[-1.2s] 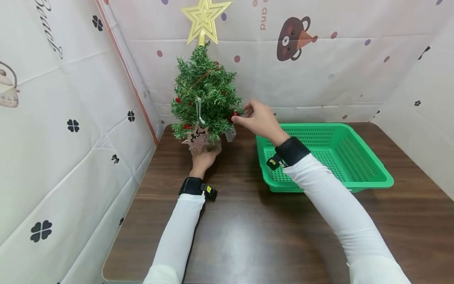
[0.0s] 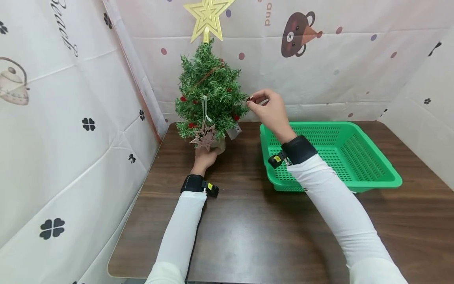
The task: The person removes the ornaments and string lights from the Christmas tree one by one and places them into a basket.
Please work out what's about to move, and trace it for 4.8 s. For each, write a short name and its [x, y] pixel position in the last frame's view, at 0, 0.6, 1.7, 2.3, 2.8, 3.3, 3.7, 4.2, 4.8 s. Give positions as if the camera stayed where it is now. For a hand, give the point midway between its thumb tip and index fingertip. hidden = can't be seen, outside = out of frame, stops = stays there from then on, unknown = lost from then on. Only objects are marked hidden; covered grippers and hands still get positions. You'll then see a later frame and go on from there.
red ball ornament: [250, 100] [251, 94] [277, 128] [293, 169] [291, 178] stops
right hand: [251, 100] [252, 93] [276, 129] [294, 171] [296, 184] [281, 152] [244, 93] [221, 35] [219, 25]

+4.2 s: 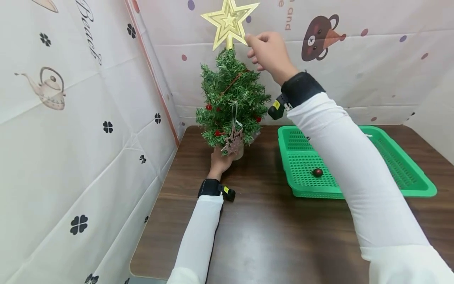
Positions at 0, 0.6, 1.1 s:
right hand: [247, 39] [246, 30] unknown

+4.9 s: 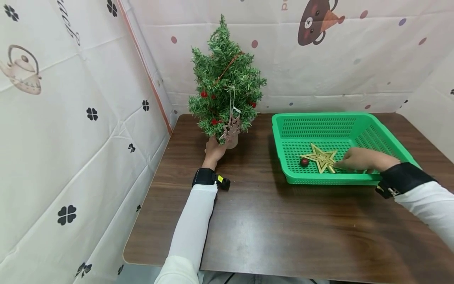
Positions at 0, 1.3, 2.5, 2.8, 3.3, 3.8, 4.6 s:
gold star tree topper: [321, 159] hidden [301, 159] stops
glittery snowflake star ornament: [231, 130] [231, 130] [227, 130] [228, 131] [228, 131] [234, 128] [243, 139]
right hand: [347, 170] [276, 117] [233, 124] [233, 119] [231, 112] [240, 103] [251, 97]

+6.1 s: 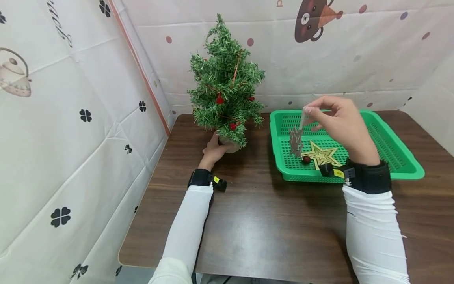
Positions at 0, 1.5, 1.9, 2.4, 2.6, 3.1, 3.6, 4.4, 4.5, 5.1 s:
glittery snowflake star ornament: [296, 142] [303, 162] [296, 167] stops
right hand: [307, 111] [307, 147] [295, 140] [265, 147] [252, 155] [234, 151] [239, 147] [236, 149] stops

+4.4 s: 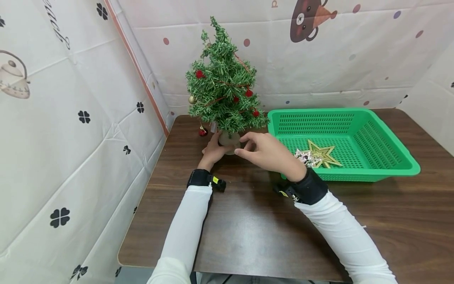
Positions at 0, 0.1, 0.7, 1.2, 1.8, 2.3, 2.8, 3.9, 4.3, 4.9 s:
red ball ornament: [202, 132] [202, 132] [202, 132] [202, 132] [202, 132] [202, 132] [234, 137] [246, 134] [250, 136] [271, 147]
right hand: [238, 148] [238, 148] [237, 149] [236, 149] [236, 146] [236, 142] [238, 135] [249, 123] [257, 113] [261, 118]

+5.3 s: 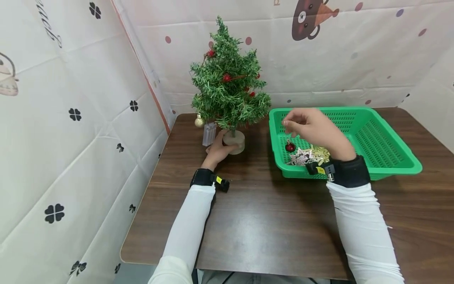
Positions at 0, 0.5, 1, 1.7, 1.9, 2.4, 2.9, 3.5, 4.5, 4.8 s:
red ball ornament: [290, 147] [293, 161] [283, 169] stops
gold ball ornament: [199, 121] [199, 121] [199, 121] [199, 121] [199, 121] [199, 121] [209, 128] [204, 122] [211, 113] [233, 113]
right hand: [286, 126] [294, 153] [291, 157] [241, 150] [229, 144] [216, 132] [218, 126] [217, 121] [224, 112] [246, 113]

